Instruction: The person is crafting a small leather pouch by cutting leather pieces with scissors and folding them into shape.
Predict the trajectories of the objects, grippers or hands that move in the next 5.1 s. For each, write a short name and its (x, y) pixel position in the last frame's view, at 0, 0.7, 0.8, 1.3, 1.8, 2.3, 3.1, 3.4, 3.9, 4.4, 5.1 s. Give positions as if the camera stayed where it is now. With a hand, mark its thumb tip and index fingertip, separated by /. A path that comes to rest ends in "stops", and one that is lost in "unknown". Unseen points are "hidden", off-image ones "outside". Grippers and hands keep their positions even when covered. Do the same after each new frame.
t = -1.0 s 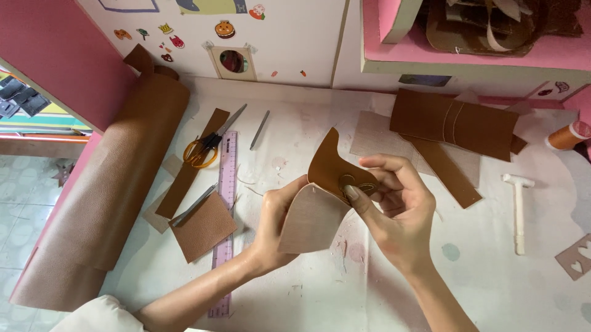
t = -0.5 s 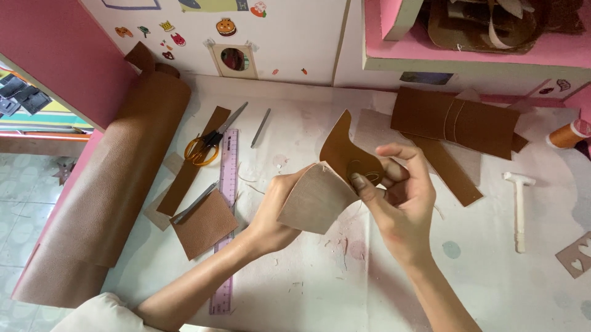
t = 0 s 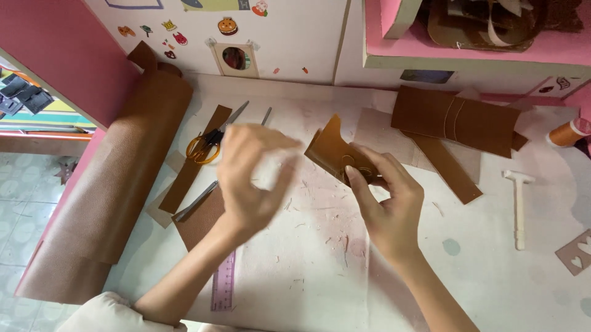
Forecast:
folded brown leather pouch: (338, 157) (337, 160) (336, 161) (337, 154) (402, 106) (318, 165) (315, 173) (310, 182) (303, 188) (363, 146) (363, 148)
sewing needle with thread: hidden (332, 174) (331, 176) (318, 180) hidden hidden hidden (279, 155) (275, 140) hidden hidden
left hand: (294, 154)/(302, 144) (329, 173)/(332, 173) (330, 172)/(332, 175) (291, 164)/(304, 169) (244, 124)/(252, 115) (311, 159)/(310, 159) (292, 148)/(301, 148) (273, 133)/(277, 133) (261, 126)/(266, 126) (280, 182)/(279, 187) (289, 169)/(291, 169)
right hand: (347, 169)/(354, 146) (334, 173)/(334, 157) (332, 177)/(332, 162) (344, 166)/(348, 168) (411, 128)/(406, 135) (339, 163)/(335, 175) (329, 175)/(327, 180) (325, 185)/(325, 193) (319, 191)/(313, 194) (368, 157)/(375, 156) (369, 163)/(371, 160)

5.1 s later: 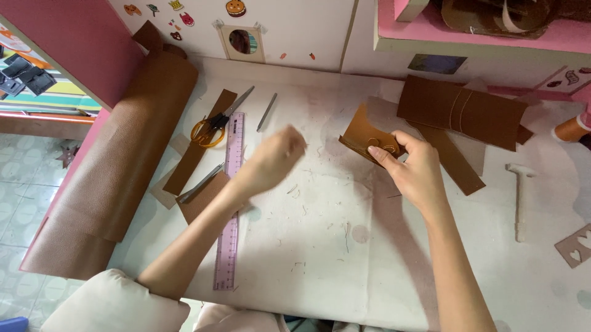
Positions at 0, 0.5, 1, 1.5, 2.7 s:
folded brown leather pouch: (369, 137) (343, 154) (344, 151) (414, 119) (335, 156)
sewing needle with thread: hidden hidden (297, 129) (237, 119) hidden
left hand: (295, 157)/(297, 157) (264, 106)/(269, 103) (288, 131)/(297, 120) (222, 118)/(227, 108) (322, 162)/(322, 152)
right hand: (376, 153)/(377, 150) (351, 165)/(356, 165) (355, 156)/(353, 151) (421, 130)/(425, 125) (356, 153)/(360, 134)

